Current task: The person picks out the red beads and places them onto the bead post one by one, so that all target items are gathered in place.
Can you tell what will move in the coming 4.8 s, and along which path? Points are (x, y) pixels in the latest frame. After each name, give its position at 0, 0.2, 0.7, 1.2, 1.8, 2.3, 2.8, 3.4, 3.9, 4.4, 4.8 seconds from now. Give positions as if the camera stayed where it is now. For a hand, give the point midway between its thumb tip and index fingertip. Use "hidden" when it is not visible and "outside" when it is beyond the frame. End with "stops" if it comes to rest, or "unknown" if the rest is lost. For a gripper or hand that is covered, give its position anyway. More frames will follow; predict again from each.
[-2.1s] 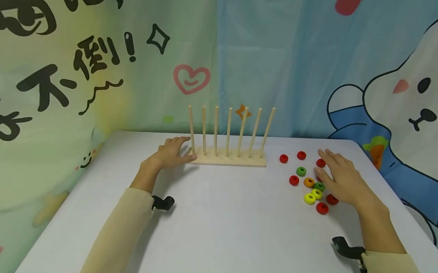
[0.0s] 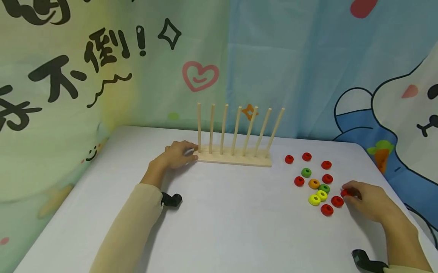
red bead: (346, 193) (344, 191) (339, 180) (321, 169) (297, 159) (281, 158) (266, 155) (251, 148) (241, 142) (231, 133) (222, 127)
right hand: (344, 193) (341, 191) (334, 180) (319, 169) (295, 158) (282, 159) (266, 156) (253, 150) (242, 145) (233, 135) (224, 129)

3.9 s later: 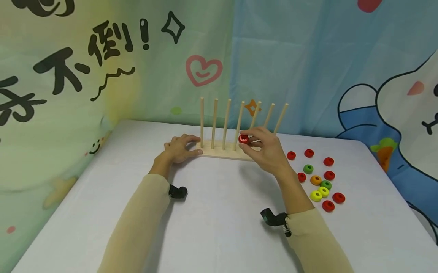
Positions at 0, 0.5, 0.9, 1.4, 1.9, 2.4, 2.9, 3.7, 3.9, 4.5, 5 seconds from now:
red bead: (244, 138) (235, 129) (225, 122) (211, 110) (205, 100) (205, 97) (201, 114) (202, 145) stops
right hand: (245, 141) (236, 131) (227, 124) (212, 113) (205, 102) (206, 98) (206, 98) (212, 106) (223, 113) (263, 132) (279, 140)

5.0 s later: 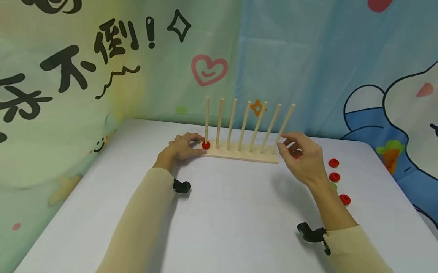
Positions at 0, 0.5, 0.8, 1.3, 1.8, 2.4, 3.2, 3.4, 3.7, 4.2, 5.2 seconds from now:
red bead: (332, 208) (332, 208) (332, 208) (332, 208) (332, 208) (332, 208) (334, 207) (335, 204) (338, 199) (331, 190) (308, 170)
right hand: (285, 141) (304, 156) (309, 166) (324, 179) (334, 192) (335, 202) (332, 207) (332, 204) (332, 197) (327, 189) (307, 172)

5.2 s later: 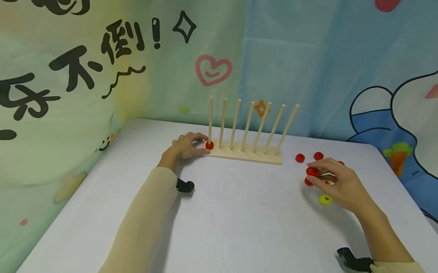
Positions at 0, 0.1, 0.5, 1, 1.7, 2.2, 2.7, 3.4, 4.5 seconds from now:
red bead: (312, 171) (307, 169) (296, 163) (284, 155) (269, 146) (255, 142) (243, 141) (227, 127) (211, 97)
right hand: (311, 174) (307, 171) (295, 164) (284, 157) (270, 148) (256, 144) (243, 143) (229, 130) (212, 98)

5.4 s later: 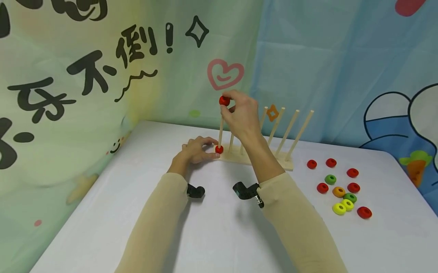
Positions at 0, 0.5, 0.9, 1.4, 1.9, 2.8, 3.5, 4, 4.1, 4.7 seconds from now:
red bead: (224, 100) (219, 145) stops
right hand: (226, 102) (224, 105) (228, 116) (243, 129) (262, 143) (288, 160) (311, 172) (329, 175) (331, 176) (349, 187)

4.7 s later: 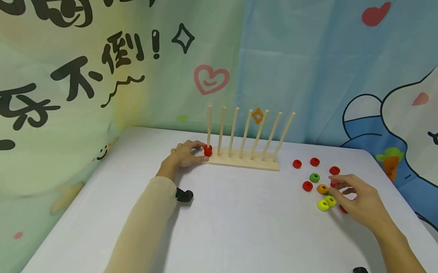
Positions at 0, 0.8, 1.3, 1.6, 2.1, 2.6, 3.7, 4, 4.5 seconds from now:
red bead: (344, 209) (344, 209) (344, 209) (344, 209) (344, 209) (343, 209) (341, 192) (332, 187) (313, 175)
right hand: (331, 184) (345, 193) (350, 201) (349, 206) (349, 210) (342, 209) (335, 191) (328, 188) (312, 176)

